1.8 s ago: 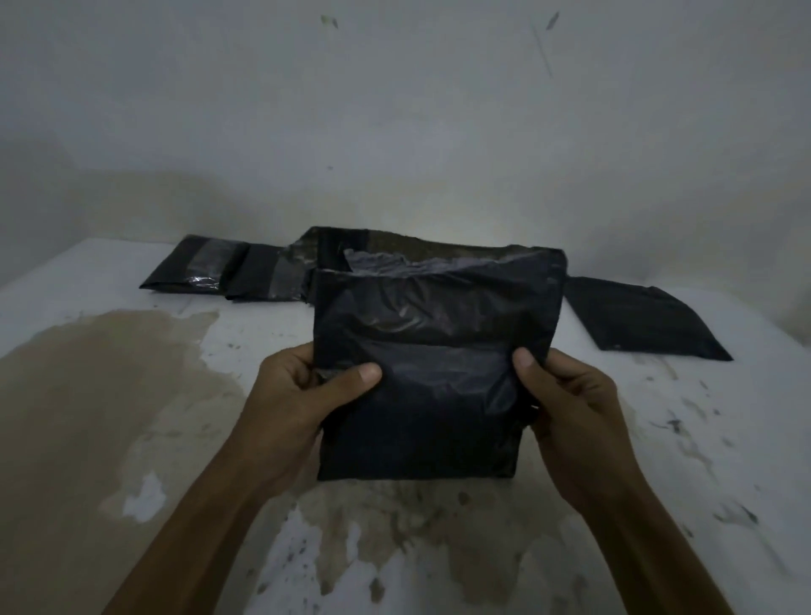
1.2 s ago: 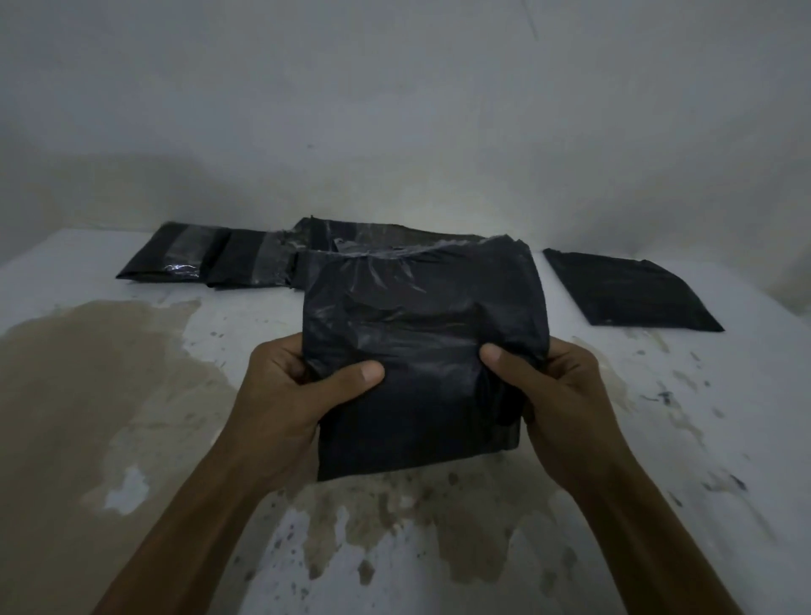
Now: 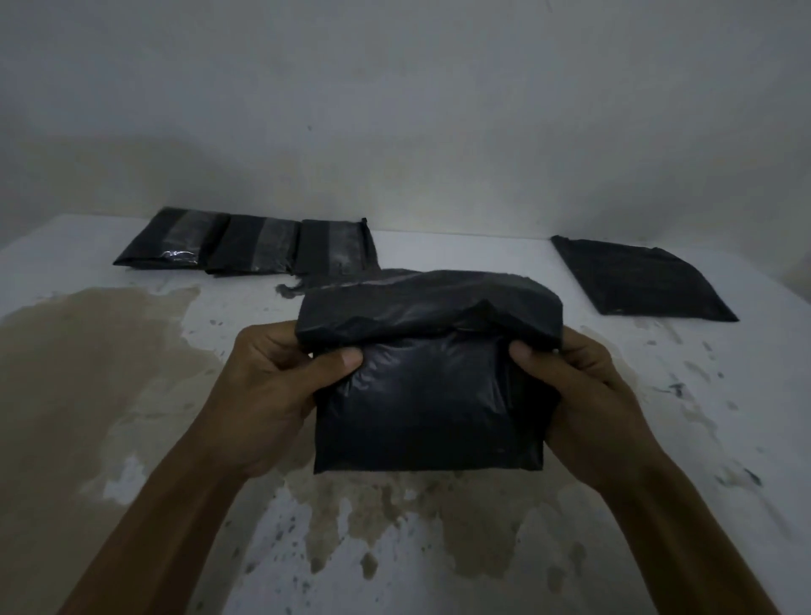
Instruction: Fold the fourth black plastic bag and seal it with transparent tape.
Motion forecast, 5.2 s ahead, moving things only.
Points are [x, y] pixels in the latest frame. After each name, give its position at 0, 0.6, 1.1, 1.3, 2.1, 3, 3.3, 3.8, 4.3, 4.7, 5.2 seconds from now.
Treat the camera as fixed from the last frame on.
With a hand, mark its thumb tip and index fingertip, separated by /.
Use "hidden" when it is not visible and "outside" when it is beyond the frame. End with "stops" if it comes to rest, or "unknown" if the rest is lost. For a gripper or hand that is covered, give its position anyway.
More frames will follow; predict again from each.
black plastic bag: [428, 372] [427, 399] [428, 387] [432, 399] [417, 376] [409, 360] [427, 343] [432, 355] [428, 363] [421, 378] [414, 392]
left hand: [354, 359]/[374, 317] [356, 357]/[374, 332] [343, 364]/[353, 379] [353, 382]/[365, 389] [341, 368]/[360, 348] [298, 304]/[300, 322] [372, 342]/[355, 320] [375, 378]/[371, 321] [349, 398]/[353, 333] [356, 406]/[359, 357] [363, 427]/[333, 325]
right hand: [516, 346]/[487, 326] [536, 360]/[509, 357] [556, 321]/[500, 299] [502, 349]/[481, 347] [488, 401]/[458, 368] [463, 408]/[449, 366] [485, 389]/[464, 348] [473, 388]/[469, 351] [471, 414]/[466, 360] [485, 396]/[473, 361] [473, 434]/[496, 343]

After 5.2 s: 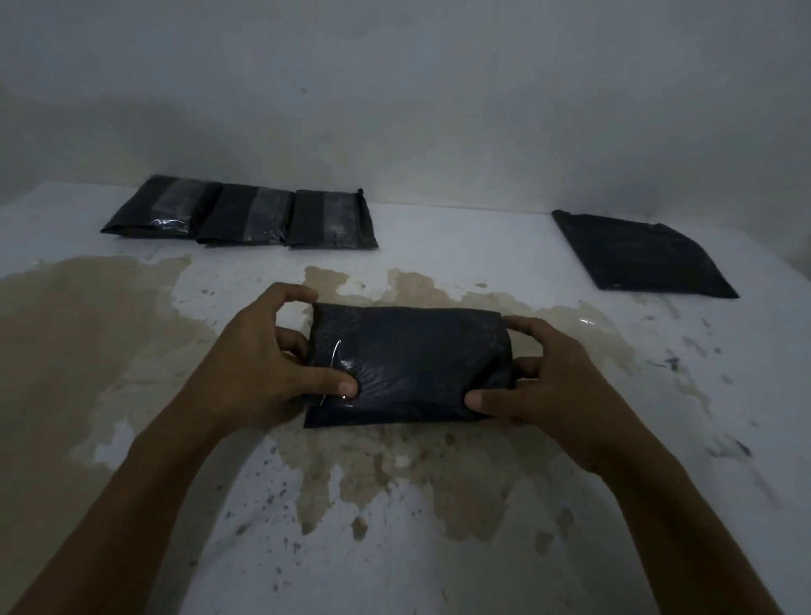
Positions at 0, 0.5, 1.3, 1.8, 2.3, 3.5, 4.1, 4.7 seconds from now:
strip of transparent tape: hidden hidden hidden hidden hidden [631, 396] [681, 373] [662, 336]
left hand: [355, 396]/[326, 295] [350, 397]/[347, 315] [353, 405]/[395, 388] [353, 403]/[389, 401] [488, 363]/[497, 367] [614, 336]/[600, 333] [654, 280]/[654, 284] [641, 177]/[652, 181]
right hand: [466, 404]/[492, 315] [453, 401]/[476, 293] [463, 418]/[408, 367] [469, 426]/[461, 413] [545, 416]/[530, 420] [725, 351]/[707, 339] [725, 351]/[713, 339] [681, 438]/[660, 405]

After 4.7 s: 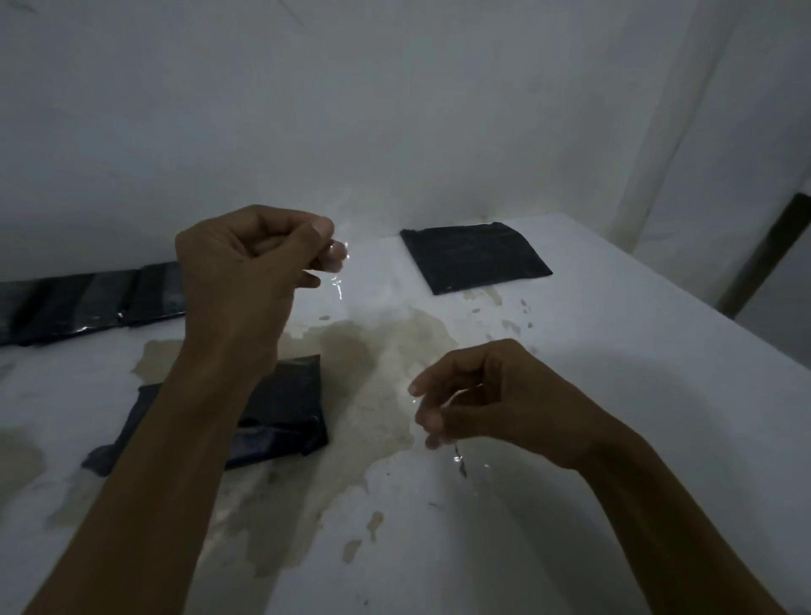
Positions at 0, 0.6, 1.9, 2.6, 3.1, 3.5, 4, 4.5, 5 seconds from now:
black plastic bag: [241, 416] [241, 416] [241, 416] [241, 416] [225, 419] [225, 420] [228, 420] [233, 421] [223, 416]
strip of transparent tape: [383, 340] [187, 408] [186, 428] [198, 439] [201, 446] [201, 446] [205, 446] [205, 447] [211, 444]
left hand: [321, 217]/[327, 219] [33, 399]/[21, 384] [78, 434]/[70, 456] [107, 450]/[97, 468] [116, 455]/[100, 471] [111, 456]/[94, 474] [116, 464]/[85, 493] [96, 476]/[67, 479] [231, 448]/[244, 437]
right hand: [428, 421]/[414, 396] [305, 385]/[294, 397] [266, 388]/[284, 393] [263, 411]/[295, 409] [269, 431]/[309, 414] [271, 434]/[309, 418] [275, 436]/[314, 418] [267, 437]/[315, 417] [262, 439]/[316, 419]

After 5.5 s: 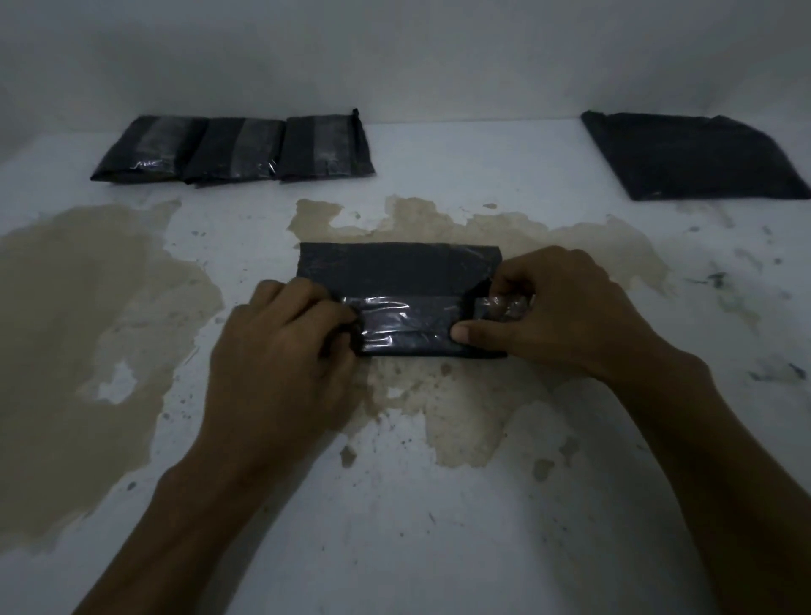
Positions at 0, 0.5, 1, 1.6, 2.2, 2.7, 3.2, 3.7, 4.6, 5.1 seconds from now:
black plastic bag: [400, 299] [395, 294] [396, 299] [396, 299] [415, 310] [404, 309] [401, 280] [384, 270] [400, 262] [498, 178]
strip of transparent tape: [400, 322] [405, 319] [402, 321] [403, 321] [416, 326] [405, 334] [402, 320] [384, 321] [404, 314] [480, 206]
left hand: [347, 338]/[343, 324] [434, 340]/[417, 332] [364, 339]/[363, 327] [338, 343]/[336, 327] [468, 333]/[465, 216] [463, 341]/[444, 218] [462, 325]/[437, 172] [450, 316]/[404, 159] [462, 305]/[387, 133] [278, 122]/[318, 171]
right hand: [455, 332]/[494, 314] [442, 331]/[494, 315] [474, 338]/[487, 314] [484, 341]/[490, 314] [496, 322]/[495, 307] [528, 282]/[507, 267] [512, 260]/[451, 259] [492, 224]/[466, 226] [498, 233]/[490, 230] [593, 206]/[588, 198]

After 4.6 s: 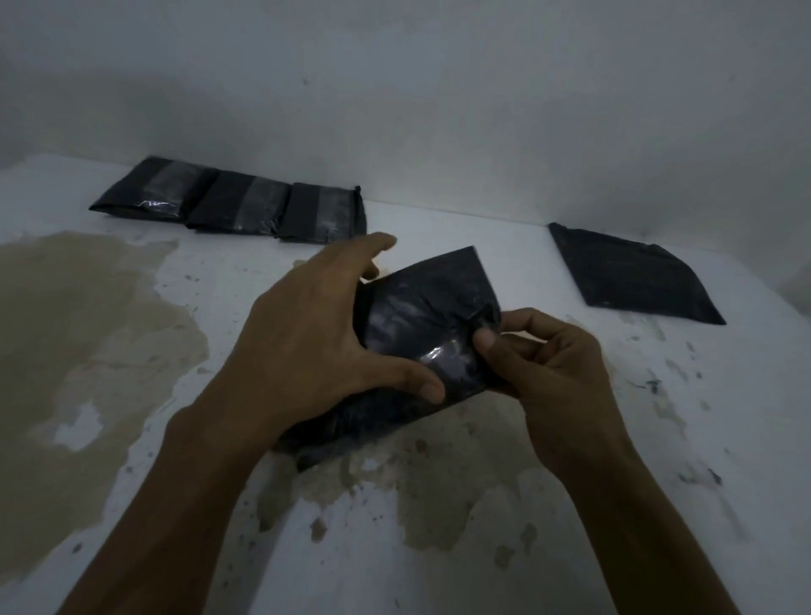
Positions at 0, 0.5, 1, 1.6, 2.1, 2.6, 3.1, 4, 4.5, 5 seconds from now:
black plastic bag: [395, 345] [483, 278] [403, 273] [368, 305] [385, 307] [387, 311] [395, 312] [407, 307] [401, 277] [388, 279]
strip of transparent tape: [395, 396] [466, 300] [384, 284] [344, 321] [359, 325] [363, 322] [369, 324] [379, 316] [376, 289] [367, 285]
left hand: [454, 399]/[400, 236] [319, 225]/[333, 255] [369, 277]/[372, 262] [349, 272]/[356, 225] [371, 282]/[373, 230] [365, 209]/[352, 190] [356, 183]/[359, 173] [346, 184]/[343, 184] [351, 210]/[351, 220] [348, 280]/[356, 234]
right hand: [485, 334]/[476, 328] [560, 317]/[556, 309] [479, 336]/[460, 343] [359, 235]/[387, 141] [366, 260]/[361, 211] [374, 259]/[368, 229] [375, 269]/[382, 221] [387, 308]/[383, 168] [388, 305]/[364, 215] [380, 307]/[363, 263]

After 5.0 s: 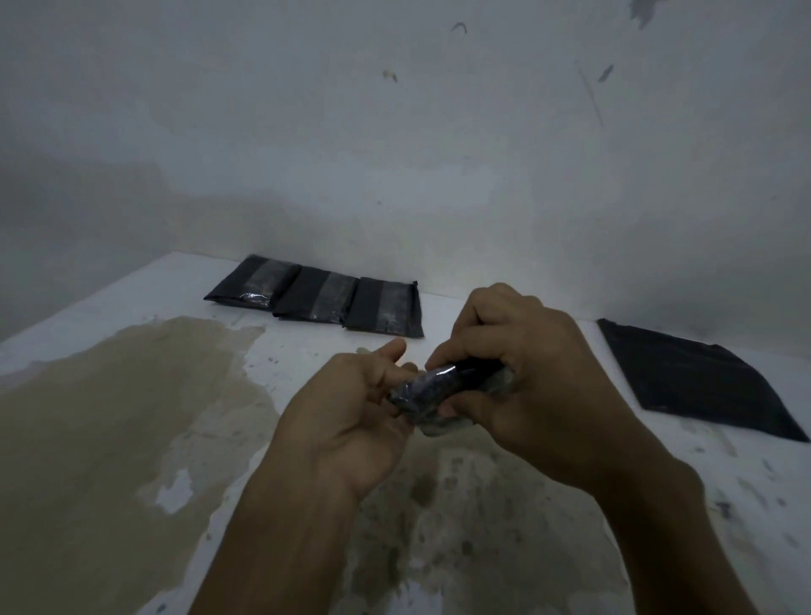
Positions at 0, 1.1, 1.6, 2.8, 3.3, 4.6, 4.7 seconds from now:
black plastic bag: [446, 387] [419, 315] [437, 328] [426, 363] [434, 354] [422, 360] [420, 359]
strip of transparent tape: [428, 391] [419, 334] [437, 347] [424, 380] [433, 372] [420, 378] [419, 377]
left hand: [412, 384]/[421, 347] [344, 344]/[347, 344] [369, 337]/[380, 348] [360, 382]/[353, 370] [376, 398]/[367, 369] [394, 391]/[362, 364] [385, 388]/[366, 363]
right hand: [438, 412]/[426, 374] [486, 317]/[520, 279] [501, 343]/[504, 328] [490, 383]/[480, 380] [491, 370]/[489, 361] [455, 390]/[465, 365] [455, 389]/[463, 363]

